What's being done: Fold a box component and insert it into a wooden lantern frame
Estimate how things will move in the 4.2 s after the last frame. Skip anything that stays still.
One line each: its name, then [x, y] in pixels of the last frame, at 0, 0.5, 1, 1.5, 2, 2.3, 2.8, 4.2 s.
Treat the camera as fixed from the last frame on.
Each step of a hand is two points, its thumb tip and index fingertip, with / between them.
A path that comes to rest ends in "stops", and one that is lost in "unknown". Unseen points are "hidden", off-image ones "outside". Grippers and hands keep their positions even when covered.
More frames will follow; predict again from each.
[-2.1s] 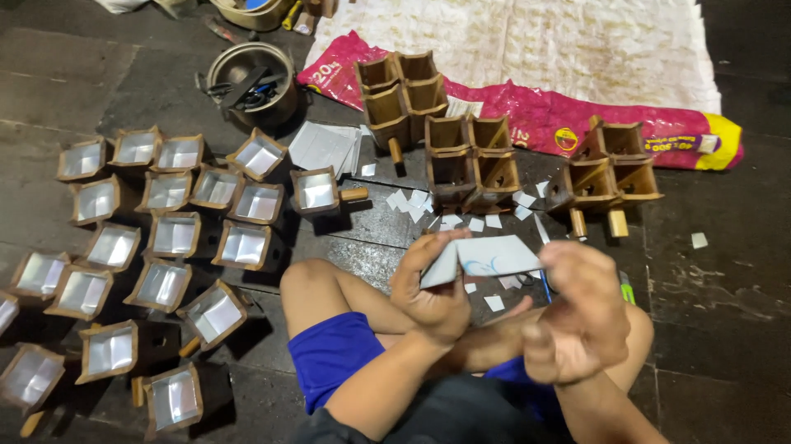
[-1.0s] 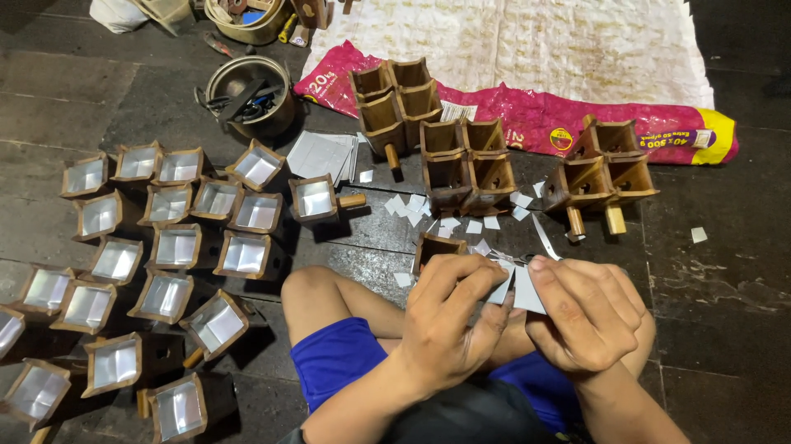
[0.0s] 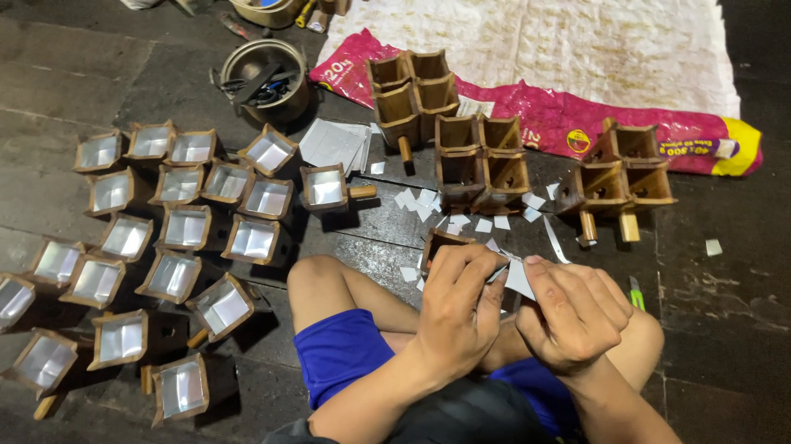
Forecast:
folded silver sheet box liner: [513, 275] [509, 264] [502, 272] [501, 270] [503, 270] [507, 270] [516, 271] [511, 294]
left hand: [499, 272]/[503, 264] [491, 262]/[499, 248] [487, 263]/[496, 259] [484, 276]/[491, 262] [488, 271]/[491, 270] [490, 275]/[493, 271] [500, 280]/[503, 277] [505, 286]/[512, 275]
right hand: [545, 285]/[529, 263] [535, 277]/[525, 254] [513, 276]/[509, 263] [523, 278]/[514, 261] [528, 279]/[514, 258] [534, 278]/[520, 257] [535, 279]/[524, 261] [537, 298]/[535, 291]

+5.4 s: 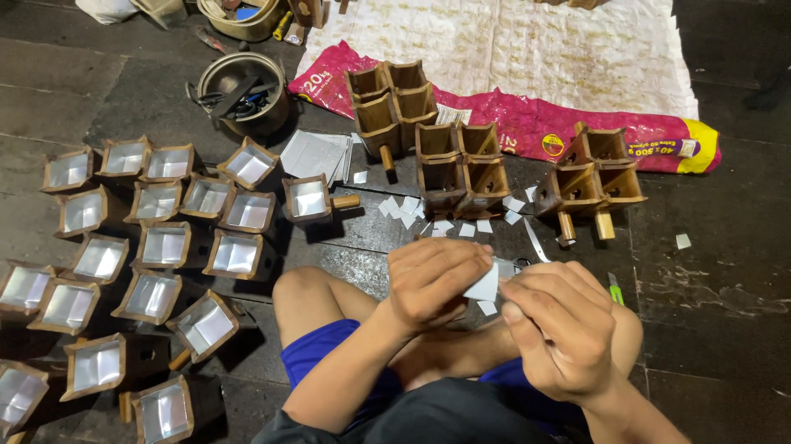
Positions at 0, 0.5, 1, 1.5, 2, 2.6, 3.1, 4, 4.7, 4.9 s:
folded silver sheet box liner: [487, 281] [499, 276] [499, 279] [486, 267] [490, 267] [504, 260] [527, 276] [511, 272] [509, 278] [509, 281]
left hand: [469, 288]/[486, 264] [469, 274]/[486, 269] [464, 282]/[490, 272] [466, 263]/[480, 260] [461, 262]/[483, 259] [479, 265]/[467, 242] [511, 279]/[513, 262] [499, 275]/[497, 262] [494, 282]/[493, 271] [492, 283]/[494, 278]
right hand: [508, 305]/[500, 298] [531, 293]/[516, 271] [540, 295]/[516, 272] [504, 276]/[502, 273] [491, 281]/[492, 280] [537, 266]/[533, 237] [550, 294]/[544, 259] [541, 283]/[520, 259] stops

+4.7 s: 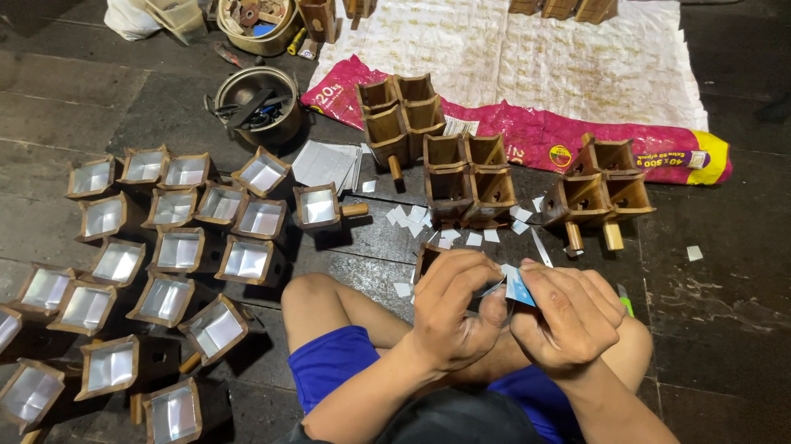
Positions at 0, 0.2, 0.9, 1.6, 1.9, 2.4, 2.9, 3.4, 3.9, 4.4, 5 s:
left hand: [498, 288]/[498, 278] [496, 289]/[499, 285] [500, 298]/[500, 293] [483, 289]/[499, 281] [500, 286]/[505, 286] [498, 285]/[502, 285] [507, 283]/[505, 289] [509, 279]/[506, 287] [487, 285]/[500, 276] [487, 289]/[511, 286] [504, 275]/[465, 255]
right hand: [541, 293]/[524, 271] [542, 295]/[524, 272] [545, 300]/[528, 276] [524, 308]/[526, 286] [517, 308]/[526, 291] [511, 299]/[516, 298] [512, 307]/[521, 315] [512, 319]/[515, 319] [551, 343]/[543, 296] [563, 310]/[535, 277] [539, 273]/[540, 262]

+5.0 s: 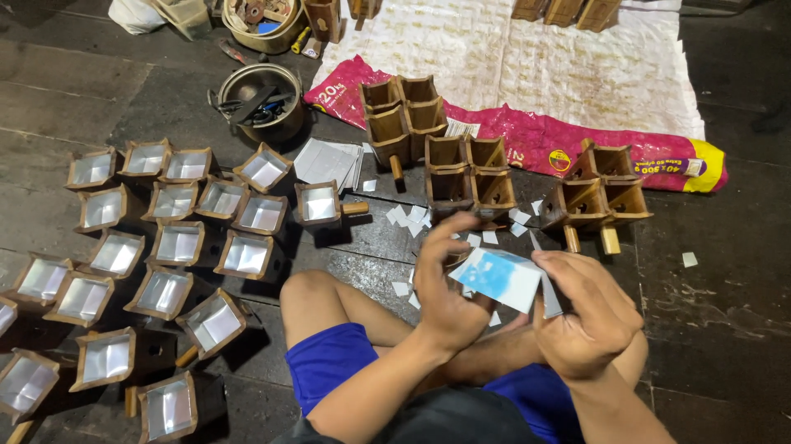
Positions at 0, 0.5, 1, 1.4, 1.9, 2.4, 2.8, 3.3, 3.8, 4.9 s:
folded silver sheet box liner: [501, 277] [529, 282] [522, 285] [516, 285] [511, 281] [511, 285] [514, 289] [508, 286] [507, 291] [489, 285]
left hand: [504, 272]/[467, 251] [514, 284]/[514, 268] [497, 274]/[506, 265] [494, 273]/[503, 266] [488, 274]/[496, 270] [493, 288]/[496, 278] [495, 293]/[497, 286] [486, 293]/[492, 292] [472, 293]/[493, 282] [476, 281]/[486, 277]
right hand: [539, 270]/[540, 260] [568, 295]/[550, 269] [539, 302]/[535, 271] [533, 297]/[530, 272] [539, 289]/[525, 269] [541, 294]/[526, 274] [542, 296]/[527, 276] [534, 300]/[522, 277] [523, 300]/[522, 283] [496, 296]/[503, 294]

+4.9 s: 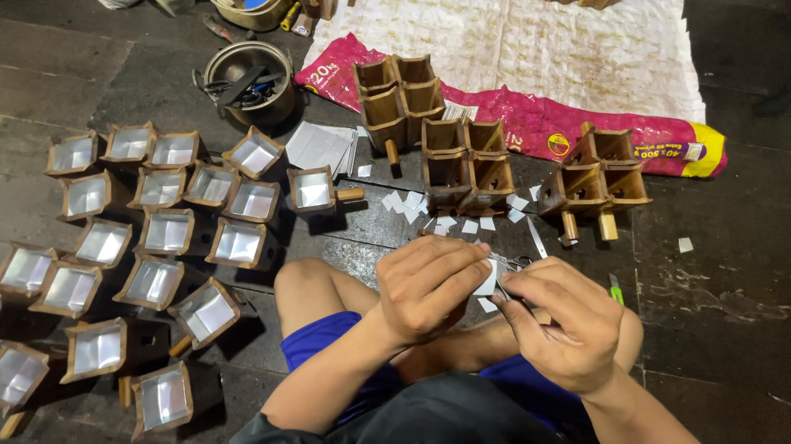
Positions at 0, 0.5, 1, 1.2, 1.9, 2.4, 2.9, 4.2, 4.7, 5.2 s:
folded silver sheet box liner: [491, 276] [492, 287] [486, 266] [479, 258] [481, 241] [504, 260] [504, 264] [495, 272] [483, 262] [481, 258]
left hand: [478, 273]/[488, 268] [493, 268]/[491, 266] [447, 255]/[473, 251] [443, 258]/[468, 250] [455, 228]/[440, 242] [488, 256]/[492, 246] [487, 261]/[493, 257] [484, 286]/[480, 275] [464, 275]/[470, 269] [473, 266]/[469, 259]
right hand: [497, 287]/[505, 285] [494, 292]/[500, 293] [500, 289]/[506, 261] [518, 281]/[497, 263] [514, 243]/[519, 237] [518, 263]/[516, 248] [521, 269]/[514, 258] [528, 284]/[512, 256] [516, 274]/[499, 252] [510, 268]/[496, 252]

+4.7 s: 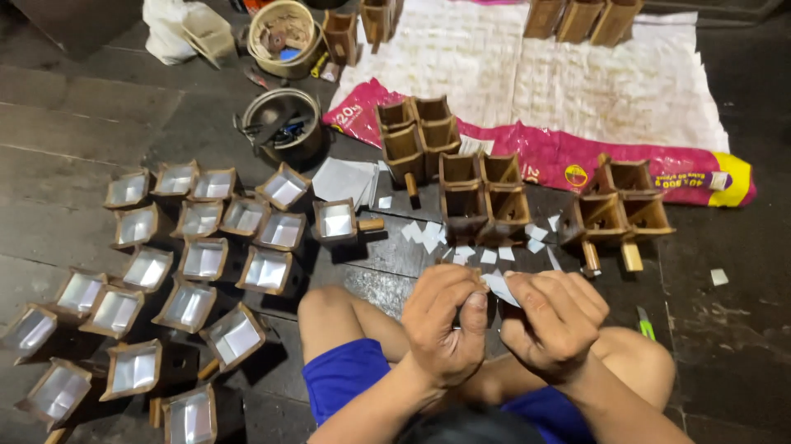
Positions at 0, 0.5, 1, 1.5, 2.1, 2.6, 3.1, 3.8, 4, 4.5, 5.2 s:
folded silver sheet box liner: [496, 286] [494, 283] [491, 303] [496, 312] [485, 301] [478, 368] [475, 343] [536, 305] [523, 286] [487, 282] [482, 277]
wooden lantern frame with peg: [457, 269] [457, 269] [457, 269] [457, 269] [457, 269] [457, 269] [457, 269] [459, 275] [472, 275] stops
left hand: [475, 298]/[482, 292] [485, 290]/[482, 284] [475, 276]/[475, 242] [489, 301]/[496, 277] [462, 276]/[489, 262] [480, 296]/[509, 339] [468, 341]/[480, 320] [430, 318]/[456, 275] [441, 314]/[463, 270] [463, 309]/[462, 244] [471, 300]/[458, 276]
right hand: [528, 299]/[511, 278] [524, 294]/[509, 278] [512, 273]/[510, 277] [510, 285]/[513, 298] [498, 296]/[499, 294] [498, 385]/[481, 349] [481, 369]/[492, 347] [515, 332]/[552, 291] [500, 322]/[532, 273] [489, 317]/[498, 253] [483, 308]/[484, 254]

